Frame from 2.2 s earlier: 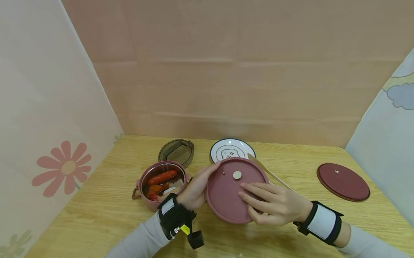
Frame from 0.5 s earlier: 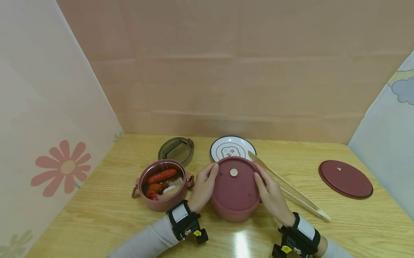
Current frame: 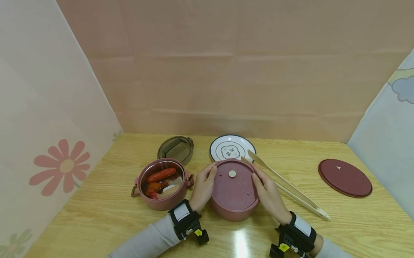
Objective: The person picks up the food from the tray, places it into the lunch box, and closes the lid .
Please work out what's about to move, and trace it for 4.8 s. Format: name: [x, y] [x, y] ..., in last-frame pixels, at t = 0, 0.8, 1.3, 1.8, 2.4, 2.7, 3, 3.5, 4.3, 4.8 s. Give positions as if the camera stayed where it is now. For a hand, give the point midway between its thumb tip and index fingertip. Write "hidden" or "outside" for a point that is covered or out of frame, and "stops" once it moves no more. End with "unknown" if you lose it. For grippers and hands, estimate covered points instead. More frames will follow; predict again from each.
left hand: [221, 164] [220, 165] [220, 167] [221, 167] [221, 168] [221, 169] [221, 170] [227, 166] [219, 165] [216, 172]
right hand: [256, 169] [254, 170] [254, 172] [254, 172] [253, 174] [253, 175] [253, 174] [245, 167] [256, 166] [256, 174]

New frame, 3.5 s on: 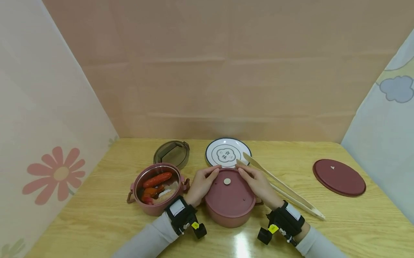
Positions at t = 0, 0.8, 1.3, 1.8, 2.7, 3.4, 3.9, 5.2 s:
maroon round lid with white valve: [339, 178] [339, 178] [339, 178] [339, 178] [336, 179] [333, 177] [332, 172] [259, 158]
left hand: [222, 168] [214, 167] [212, 175] [212, 176] [213, 177] [214, 177] [214, 177] [211, 164]
right hand: [240, 169] [251, 168] [251, 176] [263, 170] [336, 172] [332, 178] [332, 179] [275, 149]

